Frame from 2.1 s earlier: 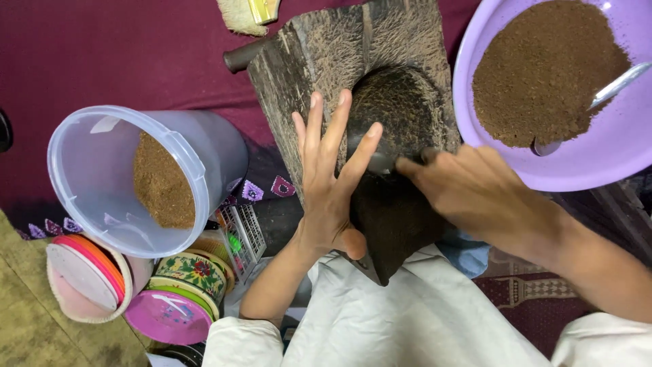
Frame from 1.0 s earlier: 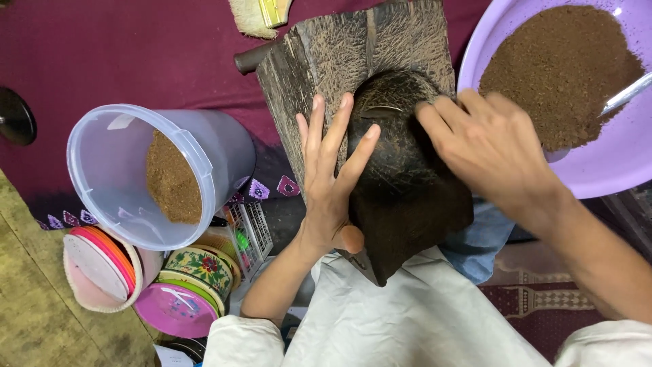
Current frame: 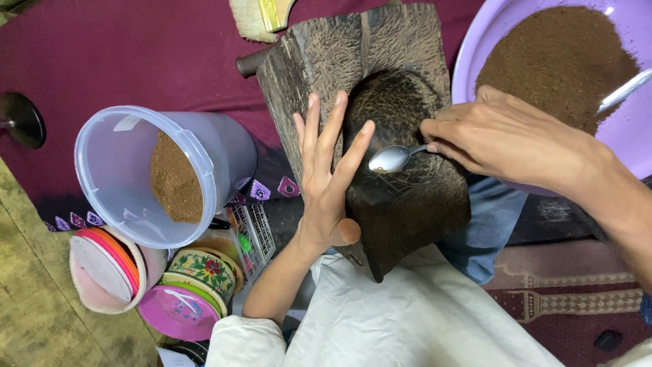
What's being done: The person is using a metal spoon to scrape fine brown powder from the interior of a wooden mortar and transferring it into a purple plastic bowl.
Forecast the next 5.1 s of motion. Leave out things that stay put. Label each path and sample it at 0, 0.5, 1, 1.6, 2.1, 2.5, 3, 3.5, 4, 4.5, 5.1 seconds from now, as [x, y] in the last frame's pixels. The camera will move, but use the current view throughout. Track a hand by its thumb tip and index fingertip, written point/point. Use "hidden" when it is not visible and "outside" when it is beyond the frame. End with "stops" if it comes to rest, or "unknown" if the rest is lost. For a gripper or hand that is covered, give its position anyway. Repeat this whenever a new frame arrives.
metal spoon: [416, 150] [608, 135] [576, 143] [404, 138] [410, 110] [412, 146] [463, 151] [646, 136] [544, 152] [407, 158] [408, 126]
wooden block mortar: [369, 135] [424, 134] [437, 136] [367, 134] [362, 133] [365, 135] [379, 134] [396, 132] [396, 132] [372, 135] [374, 129]
left hand: [352, 239]/[369, 129] [539, 259]/[558, 157] [482, 199]/[478, 110] [348, 192]/[333, 85] [340, 197]/[336, 89] [341, 198]/[337, 89] [421, 205]/[400, 110] [549, 234]/[585, 158] [450, 202]/[444, 99] [354, 195]/[387, 101] [351, 208]/[389, 101]
right hand: [434, 147]/[454, 151] outside/[640, 146] [606, 159]/[600, 153] [442, 167]/[416, 142] [452, 111]/[430, 108] [447, 150]/[445, 151] [486, 161]/[478, 148] outside [569, 173]/[561, 160] [453, 166]/[431, 165] [412, 124]/[436, 126]

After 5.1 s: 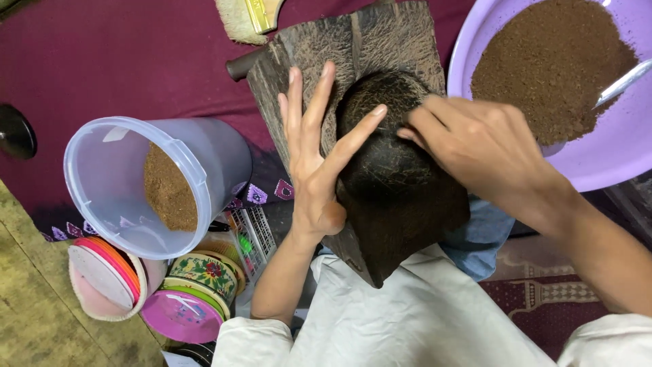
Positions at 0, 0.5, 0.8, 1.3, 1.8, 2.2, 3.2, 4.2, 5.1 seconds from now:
metal spoon: [399, 131] [420, 95] [404, 136] [412, 150] [397, 135] [415, 156] [603, 123] [436, 139] [365, 169]
wooden block mortar: [365, 137] [369, 135] [368, 139] [367, 143] [367, 143] [369, 144] [424, 151] [357, 147] [301, 165]
left hand: [340, 226]/[377, 111] [337, 214]/[373, 116] [336, 217]/[374, 117] [333, 224]/[373, 118] [339, 220]/[377, 114] [342, 218]/[379, 113] [539, 200]/[565, 117] [341, 186]/[361, 143] [256, 204]/[254, 176]
right hand: [403, 129]/[428, 130] [456, 108]/[443, 95] [440, 150]/[428, 138] [435, 172]/[442, 177] [437, 149]/[414, 137] [428, 159]/[420, 153] [638, 169]/[632, 136] [460, 160]/[450, 134] [377, 190]/[373, 176]

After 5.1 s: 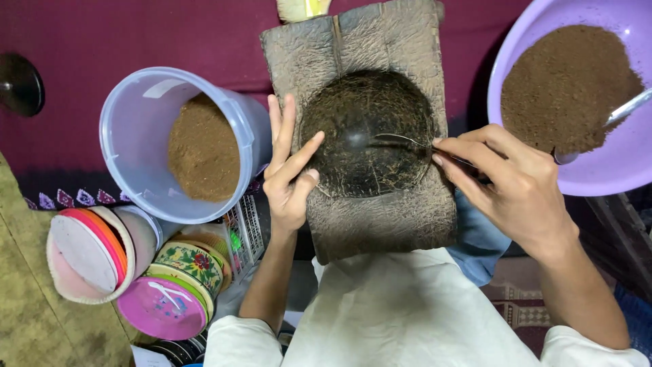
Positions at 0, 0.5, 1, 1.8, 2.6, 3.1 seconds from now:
metal spoon: [420, 146] [372, 149] [388, 190] stops
wooden block mortar: [362, 133] [331, 144] [345, 142] [382, 169] [393, 150] [400, 143]
left hand: [315, 165]/[324, 133] [295, 241]/[310, 168] [289, 273]/[278, 212] [235, 272]/[275, 198] [236, 227]/[293, 173] [269, 190]/[246, 197]
right hand: [439, 161]/[439, 146] [405, 152]/[413, 121] [427, 1]/[396, 19] [496, 92]/[482, 61] [569, 124]/[571, 105] [585, 68]/[504, 59]

